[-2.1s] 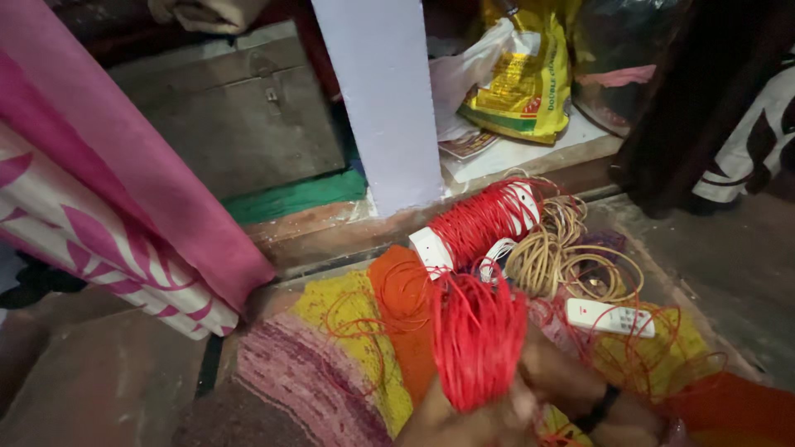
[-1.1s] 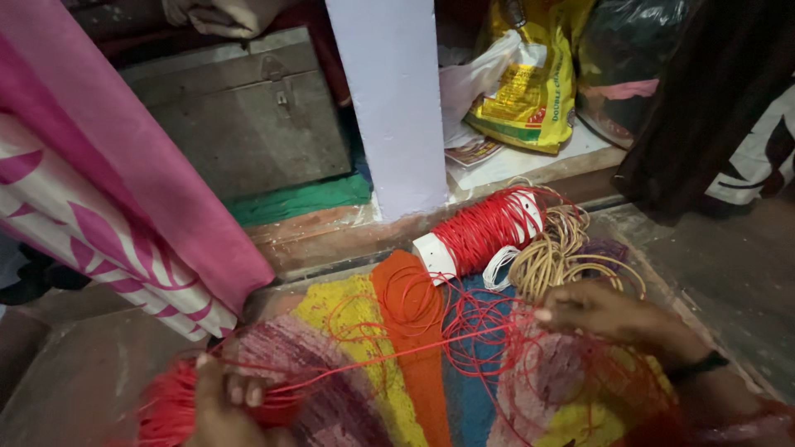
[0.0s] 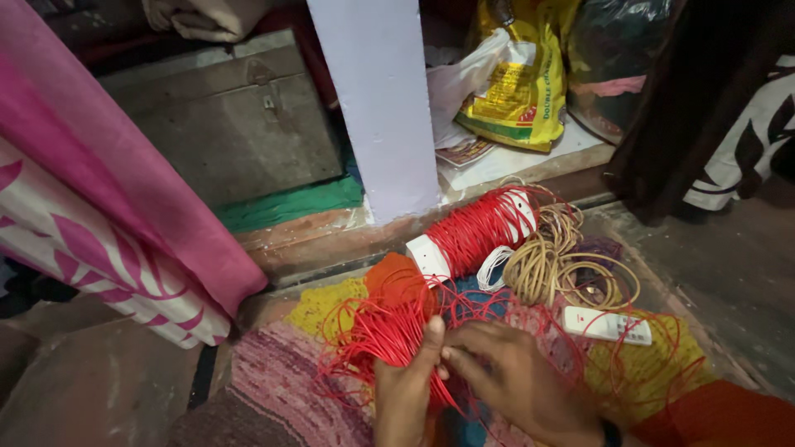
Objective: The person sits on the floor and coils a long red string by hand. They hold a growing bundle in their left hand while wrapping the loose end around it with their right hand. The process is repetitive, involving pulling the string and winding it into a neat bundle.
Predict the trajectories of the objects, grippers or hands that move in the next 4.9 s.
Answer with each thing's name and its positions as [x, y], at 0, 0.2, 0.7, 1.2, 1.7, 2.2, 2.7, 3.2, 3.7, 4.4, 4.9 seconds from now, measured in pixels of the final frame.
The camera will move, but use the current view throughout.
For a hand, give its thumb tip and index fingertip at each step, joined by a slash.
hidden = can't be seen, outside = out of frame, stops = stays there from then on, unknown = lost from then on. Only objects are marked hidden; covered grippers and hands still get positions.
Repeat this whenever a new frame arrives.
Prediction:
red string bundle: [391, 341] [379, 339] [348, 345] [338, 347] [380, 330] [394, 330] [342, 350] [292, 357] [289, 355] [290, 355] [258, 363]
left hand: [429, 325]/[434, 331] [408, 322]/[409, 327] [360, 322]/[366, 318] [358, 322]/[357, 316] [418, 329]/[419, 341] [431, 334]/[434, 342] [375, 329]/[379, 334] [315, 337]/[319, 344] [308, 335]/[308, 339] [252, 344]/[266, 345] [251, 338]/[259, 335]
right hand: [451, 357]/[448, 351] [456, 364]/[440, 338] [503, 292]/[490, 316] [551, 258]/[548, 252] [454, 388]/[444, 371] [474, 336]/[484, 331] [542, 264]/[551, 262] [593, 283]/[604, 272] [551, 283]/[549, 269] [488, 362]/[497, 376] [516, 322]/[526, 318]

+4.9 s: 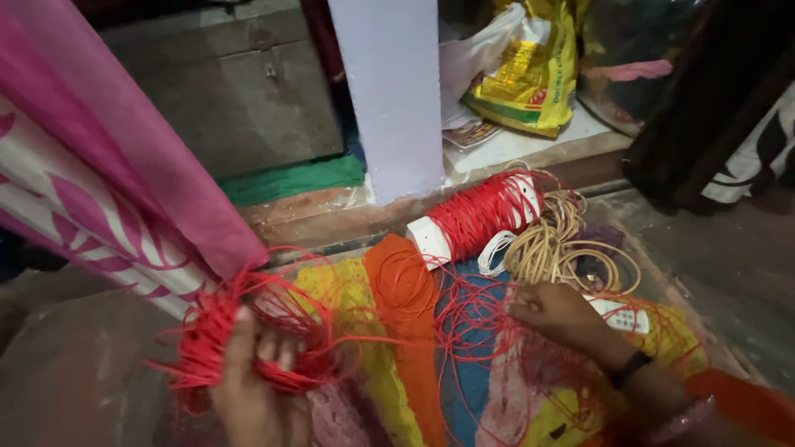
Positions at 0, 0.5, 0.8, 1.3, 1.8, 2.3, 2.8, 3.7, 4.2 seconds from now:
red string bundle: [255, 341] [351, 316] [362, 333] [405, 331] [392, 333] [359, 335] [350, 338] [241, 358] [282, 344]
left hand: [248, 316]/[256, 313] [400, 318]/[395, 333] [410, 312]/[420, 316] [428, 307]/[432, 291] [414, 313]/[422, 308] [357, 304]/[367, 307] [341, 302]/[349, 314] [218, 328]/[225, 334] [269, 312]/[275, 315]
right hand: [514, 307]/[524, 303] [499, 278]/[486, 287] [478, 293]/[458, 293] [453, 330]/[438, 327] [444, 360]/[430, 339] [446, 371]/[430, 335] [479, 361]/[464, 338] [572, 275]/[576, 280] [511, 296]/[512, 291]

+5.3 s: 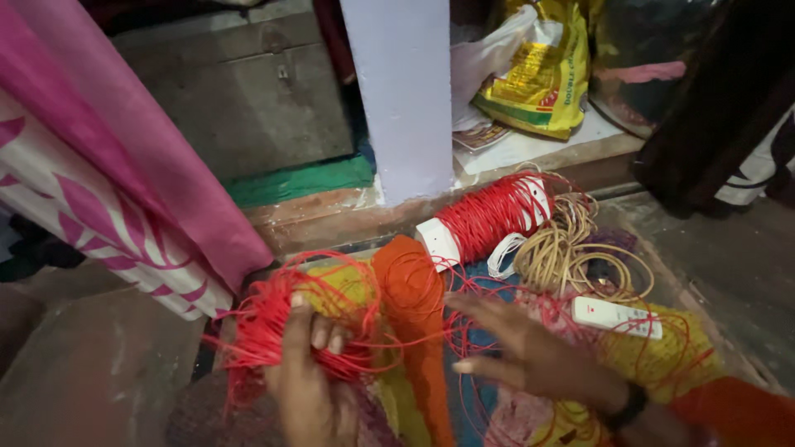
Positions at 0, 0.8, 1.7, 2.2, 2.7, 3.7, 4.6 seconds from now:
red string bundle: [296, 323] [279, 322] [280, 320] [275, 321] [384, 303] [380, 318] [256, 332]
left hand: [296, 303]/[300, 300] [266, 310]/[268, 309] [278, 303]/[281, 298] [301, 305]/[296, 298] [440, 311]/[444, 323] [395, 295]/[398, 292] [215, 322]/[229, 338]
right hand: [468, 367]/[453, 304] [524, 287]/[541, 303] [502, 345]/[478, 310] [511, 303]/[519, 323] [504, 279]/[497, 286] [466, 336]/[468, 341] [537, 292]/[543, 297]

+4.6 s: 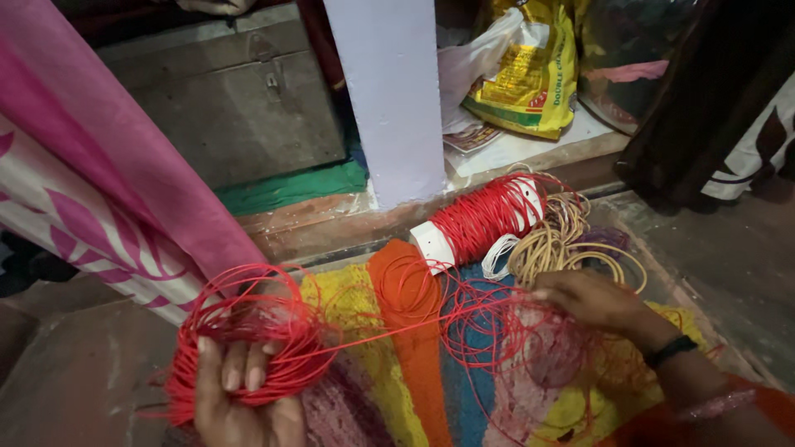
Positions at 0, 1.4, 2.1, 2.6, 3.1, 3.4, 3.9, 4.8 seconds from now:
red string bundle: [248, 348] [416, 330] [307, 326] [252, 342] [359, 321] [405, 320] [387, 332] [246, 349]
left hand: [205, 339]/[220, 356] [468, 329]/[464, 312] [275, 314]/[288, 318] [227, 326]/[238, 323] [413, 316]/[413, 316] [464, 323]/[463, 307] [400, 306]/[398, 308] [202, 332]/[216, 323]
right hand: [531, 296]/[537, 302] [465, 311]/[437, 296] [478, 347]/[486, 362] [508, 309]/[533, 321] [499, 280]/[492, 288] [482, 292]/[463, 293] [473, 311]/[457, 315] [525, 311]/[535, 319]

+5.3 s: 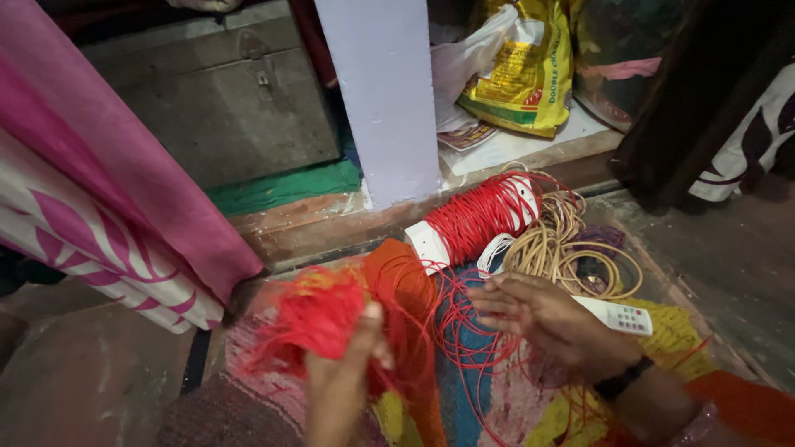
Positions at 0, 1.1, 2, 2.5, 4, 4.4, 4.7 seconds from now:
red string bundle: [329, 325] [357, 324] [293, 330] [393, 323] [343, 327] [257, 344] [261, 347]
left hand: [370, 315]/[363, 309] [342, 306]/[352, 315] [334, 316]/[328, 315] [450, 324]/[453, 318] [313, 316]/[326, 322] [229, 332]/[239, 325] [238, 330]/[243, 330]
right hand: [505, 279]/[493, 285] [451, 369]/[465, 362] [512, 284]/[518, 299] [481, 294]/[465, 295] [444, 400]/[443, 375] [533, 307]/[536, 308] [562, 308]/[553, 290]

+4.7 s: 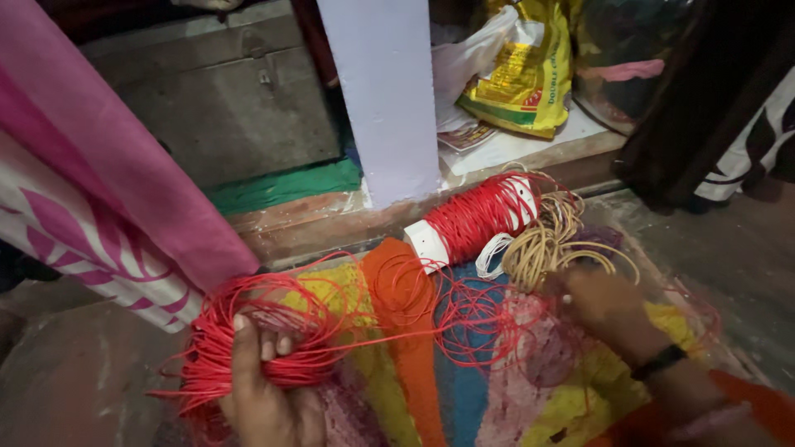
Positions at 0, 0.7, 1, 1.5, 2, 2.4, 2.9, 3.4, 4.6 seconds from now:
red string bundle: [261, 341] [258, 343] [250, 346] [237, 345] [288, 330] [266, 338] [303, 321] [382, 316] [355, 324]
left hand: [239, 324]/[244, 324] [237, 323]/[244, 324] [242, 322]/[239, 321] [238, 322]/[225, 313] [281, 314]/[278, 308] [266, 317]/[260, 314] [337, 313]/[332, 315] [438, 318]/[443, 319] [355, 310]/[357, 306]
right hand: [562, 306]/[553, 287] [496, 351]/[497, 362] [500, 324]/[528, 333] [556, 266]/[573, 262] [472, 350]/[463, 315] [498, 344]/[507, 372] [492, 319]/[509, 338] [482, 299]/[475, 302] [474, 369]/[479, 363]

